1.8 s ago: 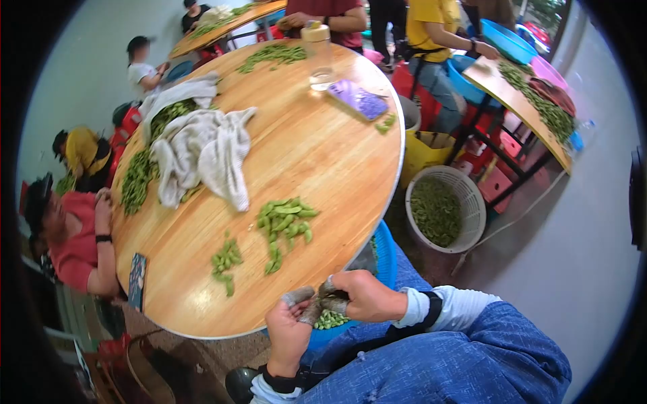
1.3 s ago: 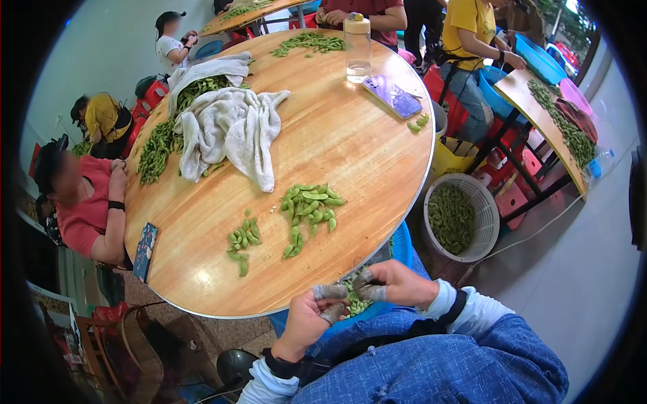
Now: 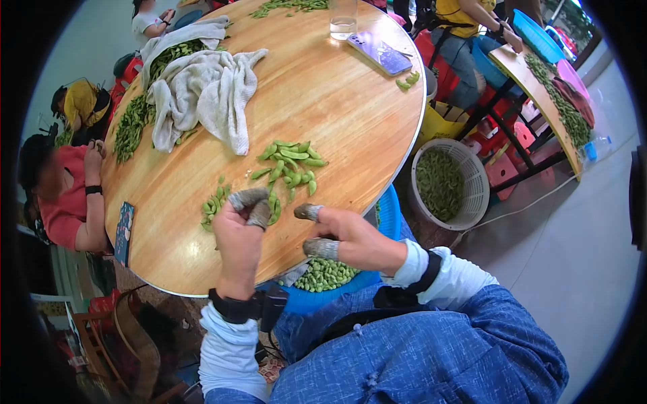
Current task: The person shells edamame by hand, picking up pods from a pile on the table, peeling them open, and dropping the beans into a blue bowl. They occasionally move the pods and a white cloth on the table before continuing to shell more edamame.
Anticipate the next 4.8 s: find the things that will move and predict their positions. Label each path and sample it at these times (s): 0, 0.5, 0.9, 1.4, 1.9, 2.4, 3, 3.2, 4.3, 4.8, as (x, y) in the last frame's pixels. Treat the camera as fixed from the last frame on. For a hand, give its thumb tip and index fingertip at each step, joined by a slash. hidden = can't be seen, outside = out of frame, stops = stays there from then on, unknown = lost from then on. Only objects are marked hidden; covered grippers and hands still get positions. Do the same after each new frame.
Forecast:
green edamame pod: hidden hidden hidden (313, 250) (323, 258) (325, 251) (323, 254) (320, 257) (330, 257) hidden
left hand: (267, 206)/(261, 192) (257, 201)/(250, 188) (250, 199)/(242, 189) (312, 260)/(305, 246) (324, 270)/(331, 267) (314, 271)/(313, 256) (328, 268)/(328, 269) (304, 257)/(322, 265) (321, 276)/(327, 262) (252, 181)/(247, 172)
right hand: (308, 248)/(298, 227) (373, 222)/(368, 218) (348, 238)/(339, 220) (335, 251)/(322, 242) (334, 265)/(326, 252) (336, 257)/(325, 255) (337, 257)/(324, 256) (335, 256)/(322, 255) (347, 270)/(345, 264) (423, 211)/(419, 203)

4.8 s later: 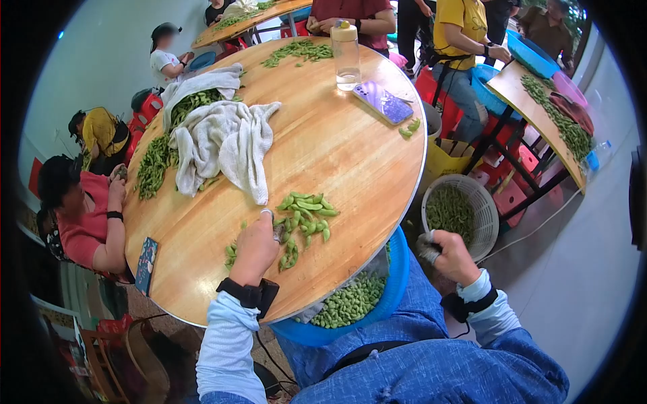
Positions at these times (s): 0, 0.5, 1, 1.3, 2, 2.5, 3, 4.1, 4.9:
green edamame pod: hidden (309, 271) (331, 283) (332, 280) (333, 294) hidden hidden hidden hidden
left hand: (272, 228)/(268, 220) (303, 282)/(305, 280) (324, 296)/(324, 292) (329, 295)/(327, 291) (322, 290)/(329, 295) (344, 317)/(346, 312) (295, 229)/(287, 223) (334, 299)/(333, 294) (317, 289)/(327, 296)
right hand: (426, 250)/(422, 243) (332, 281)/(323, 274) (336, 286)/(328, 284) (337, 286)/(328, 284) (344, 298)/(340, 296) (381, 290)/(377, 283) (412, 258)/(407, 250) (343, 289)/(338, 290) (339, 289)/(332, 290)

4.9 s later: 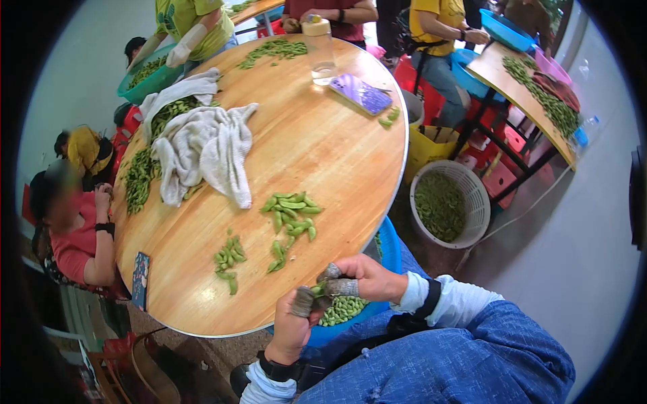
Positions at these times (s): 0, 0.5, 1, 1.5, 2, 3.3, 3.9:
off-white towel: (204, 147) (204, 147) (204, 147) (204, 147) (204, 147) (204, 147) (221, 176)
green edamame pod: (318, 289) (325, 294) (329, 286) (329, 285) (329, 296) (335, 297) hidden
left hand: (306, 289)/(317, 296) (322, 306)/(324, 299) (323, 299)/(327, 295) (330, 300)/(328, 292) (332, 307)/(332, 302) (337, 300)/(338, 291) (199, 215)/(177, 197)
right hand: (327, 287)/(321, 289) (337, 299)/(335, 296) (339, 278)/(336, 284) (335, 278)/(327, 280) (335, 288)/(326, 290) (348, 302)/(339, 296) (389, 192)/(403, 179)

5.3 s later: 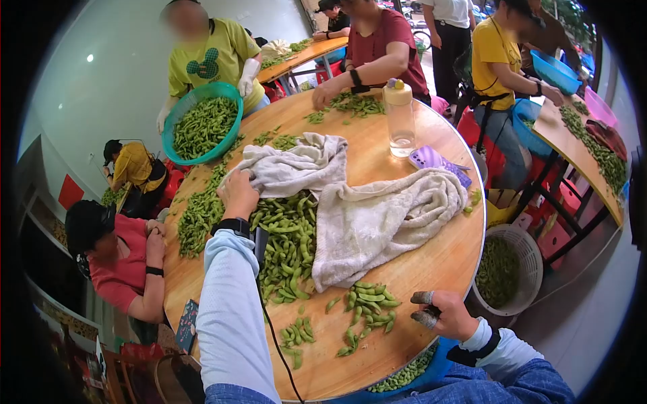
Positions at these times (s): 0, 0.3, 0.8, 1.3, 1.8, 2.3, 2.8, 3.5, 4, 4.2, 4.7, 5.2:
off-white towel: (293, 166) (308, 156) (387, 182) stops
heap of edamame pods: (283, 232) (283, 232) (283, 232) (283, 232) (283, 232) (283, 232) (283, 232) (254, 220) (257, 214) (268, 209) (284, 198) (267, 197)
left hand: (255, 185)/(249, 175) (263, 137)/(259, 135) (427, 291)/(423, 270) unknown

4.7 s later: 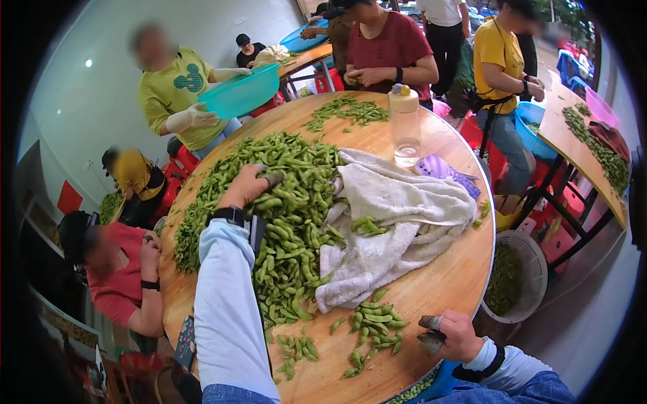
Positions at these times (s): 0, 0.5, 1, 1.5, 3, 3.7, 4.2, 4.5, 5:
off-white towel: (396, 194) (396, 194) (396, 194) (396, 194) (380, 200) (331, 208) (278, 151) (250, 193) (222, 227)
heap of edamame pods: (283, 212) (264, 215) (272, 226) (280, 222) (271, 340) stops
left hand: (281, 178)/(271, 172) (308, 274)/(286, 253) (258, 204)/(250, 192) (302, 273)/(296, 261) (401, 238)/(339, 195) (315, 220)/(321, 192) (149, 167)/(149, 146) (94, 159)/(115, 147) (53, 185)/(70, 178)
right hand: (421, 337)/(424, 324) (423, 339)/(424, 326) (424, 337)/(425, 326) (423, 339)/(424, 326) (446, 198)/(453, 210) (358, 233)/(364, 219) (423, 138)/(402, 121) (394, 142)/(393, 133) (372, 265)/(371, 248)

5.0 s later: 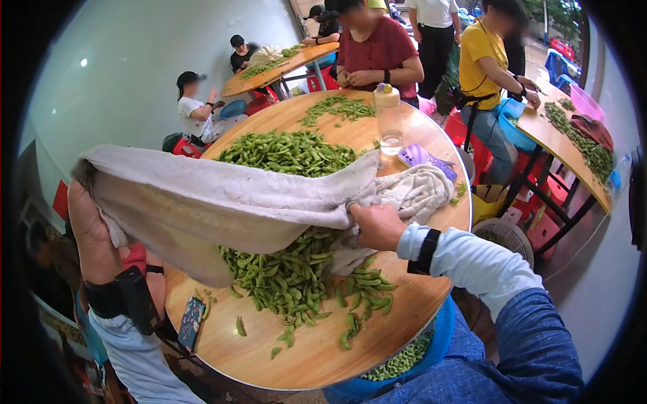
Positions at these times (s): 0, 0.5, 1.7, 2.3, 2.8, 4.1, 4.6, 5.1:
off-white towel: (412, 192) (412, 192) (412, 192) (385, 216) (366, 222) (337, 141) (271, 151) (267, 202)
off-white towel: (233, 202) (243, 211) (275, 157) stops
right hand: (361, 233)/(360, 219) (469, 95)/(461, 72) (404, 192)/(390, 181) (398, 182)/(390, 175) (434, 193)/(425, 185) (422, 89)/(416, 77) (413, 37)/(405, 12) (313, 133)/(321, 126)

